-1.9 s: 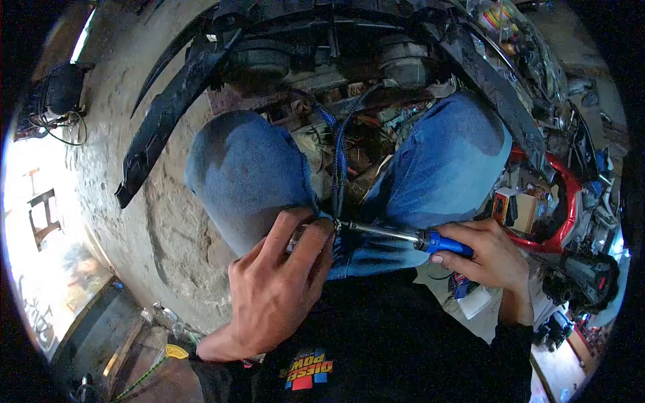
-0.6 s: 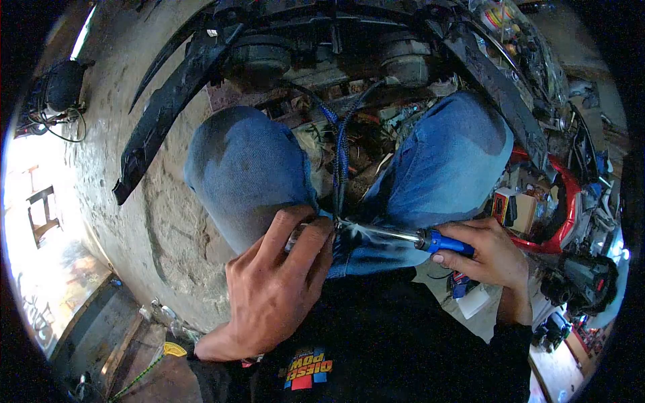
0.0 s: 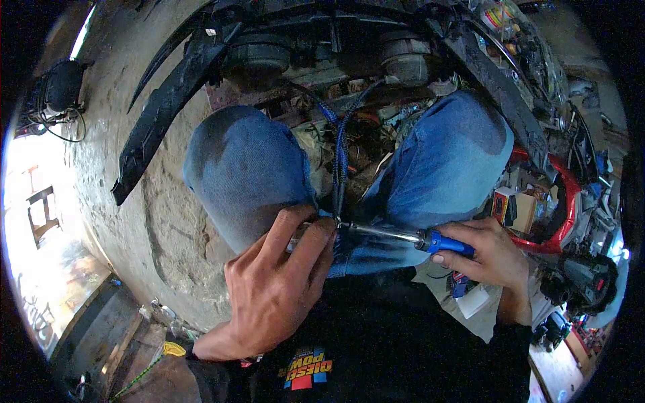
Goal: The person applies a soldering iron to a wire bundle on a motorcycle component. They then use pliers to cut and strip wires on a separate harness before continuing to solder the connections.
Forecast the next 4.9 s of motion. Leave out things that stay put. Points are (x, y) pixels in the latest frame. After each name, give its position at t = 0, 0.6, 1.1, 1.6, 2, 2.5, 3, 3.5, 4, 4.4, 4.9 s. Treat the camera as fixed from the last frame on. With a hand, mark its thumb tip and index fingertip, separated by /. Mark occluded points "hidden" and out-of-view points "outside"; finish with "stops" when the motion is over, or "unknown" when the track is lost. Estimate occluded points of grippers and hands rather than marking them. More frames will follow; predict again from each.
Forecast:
blue-handled soldering iron: (415, 238) (416, 237) (416, 237) (434, 229) (442, 224) (415, 212) (386, 204) (371, 203) (400, 249) (400, 249) (378, 230)
black and blue wire harness: (339, 189) (339, 189) (339, 189) (340, 186) (340, 186) (340, 186) (338, 188) (331, 197) (322, 198) (320, 199) (294, 196)
small white solder spool: (296, 239) (298, 237) (298, 237) (169, 254) hidden hidden hidden hidden hidden hidden hidden
left hand: (326, 244)/(327, 226) (327, 243)/(328, 224) (327, 242)/(328, 223) (160, 244)/(163, 235) (234, 209)/(230, 207) (355, 270)/(331, 248) (336, 246)/(322, 232) (314, 249)/(303, 241) (298, 245)/(284, 238) (282, 249)/(275, 240) (248, 258)/(240, 247)
right hand: (436, 263)/(437, 237) (437, 262)/(437, 237) (436, 263)/(437, 237) (448, 260)/(451, 239) (452, 256)/(455, 238) (409, 251)/(417, 243) (375, 240)/(371, 219) (358, 242)/(355, 221) (405, 284)/(414, 251) (404, 282)/(413, 257) (381, 274)/(387, 250)

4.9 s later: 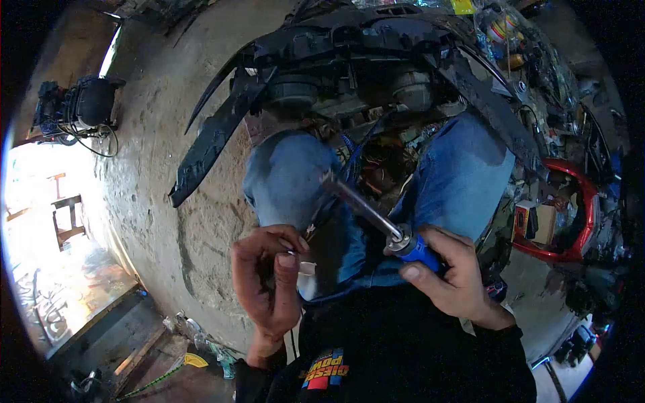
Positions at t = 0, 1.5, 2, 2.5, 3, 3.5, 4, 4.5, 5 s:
blue-handled soldering iron: (394, 235) (316, 207) (314, 207) (376, 225) (401, 256) (360, 202) (311, 221) (319, 223) (324, 211)
black and blue wire harness: (324, 207) (349, 179) (351, 181) (350, 183) (333, 202) (331, 202) (354, 182) (353, 174) (350, 170)
left hand: (286, 254)/(279, 245) (300, 240)/(277, 237) (302, 237)/(282, 239) (303, 241)/(280, 244) (301, 244)/(280, 245) (297, 244)/(276, 234) (292, 242)/(279, 232) (295, 239)/(283, 230) (300, 243)/(288, 230)
right hand: (397, 271)/(403, 253) (325, 235)/(320, 214) (319, 233)/(318, 212) (384, 268)/(387, 231) (419, 283)/(424, 257) (345, 247)/(349, 225) (326, 241)/(313, 209) (337, 234)/(310, 207) (330, 231)/(311, 204)

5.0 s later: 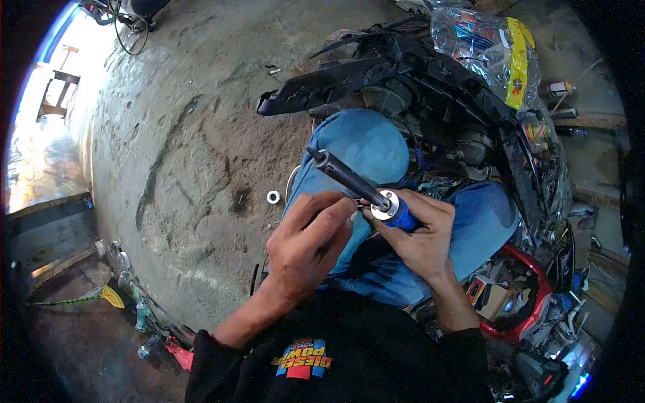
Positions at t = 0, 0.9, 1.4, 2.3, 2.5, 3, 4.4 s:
blue-handled soldering iron: (380, 201) (408, 270) (412, 269) stops
black and blue wire harness: (410, 179) (394, 192) stops
right hand: (373, 222)/(373, 191) (415, 300)/(422, 275) (420, 301)/(427, 274) (421, 299)/(427, 273) (421, 301)/(429, 275) (422, 302)/(430, 275) (423, 301)/(433, 270)

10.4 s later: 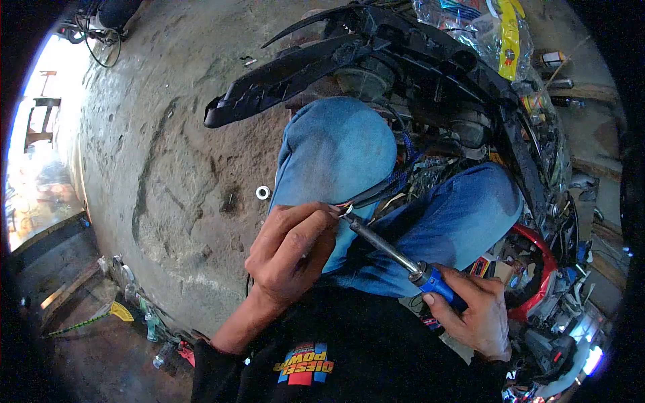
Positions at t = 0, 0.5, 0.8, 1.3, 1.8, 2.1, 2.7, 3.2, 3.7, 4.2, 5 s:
blue-handled soldering iron: (413, 268) (412, 269) (413, 269) (412, 269) (412, 270) (411, 270) (412, 269) (412, 269) (427, 271) (560, 286) (537, 307)
left hand: (326, 221)/(327, 211) (325, 221)/(326, 211) (327, 219)/(326, 209) (329, 220)/(326, 209) (327, 221)/(326, 210) (327, 221)/(326, 210) (329, 222)/(326, 211) (325, 220)/(325, 214) (323, 219)/(324, 213) (329, 222)/(321, 212) (342, 245)/(335, 239)
right hand: (427, 303)/(434, 272) (426, 300)/(432, 270) (427, 301)/(433, 270) (427, 301)/(433, 272) (426, 302)/(433, 272) (425, 302)/(431, 272) (423, 304)/(432, 270) (425, 304)/(433, 273) (435, 300)/(447, 264) (547, 315)/(550, 288) (538, 317)/(540, 305)

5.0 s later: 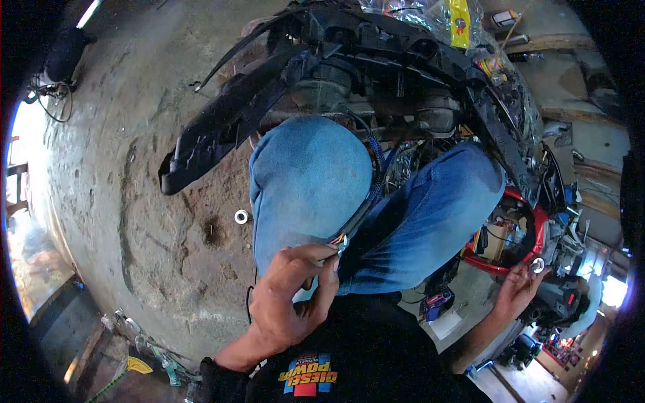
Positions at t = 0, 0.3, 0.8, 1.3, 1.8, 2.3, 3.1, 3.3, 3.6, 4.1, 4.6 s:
blue-handled soldering iron: (538, 265) (526, 262) (461, 289) (433, 277) (436, 275) (432, 276) (435, 280) (433, 282) (431, 287) stops
left hand: (334, 266)/(325, 263) (314, 262)/(309, 277) (320, 247)/(314, 261) (328, 246)/(309, 270) (331, 248)/(309, 270) (332, 248)/(311, 270) (332, 248)/(313, 267) (331, 248)/(314, 265) (331, 248)/(314, 265) (331, 246)/(312, 264) (330, 247)/(309, 264)
right hand: (542, 274)/(541, 262) (540, 270)/(539, 256) (478, 304)/(478, 276) (450, 301)/(459, 275) (456, 279)/(454, 261) (455, 286)/(448, 264) (471, 288)/(440, 274) (459, 298)/(437, 282) (449, 307)/(441, 290) (439, 300)/(455, 290) (441, 303)/(445, 287)

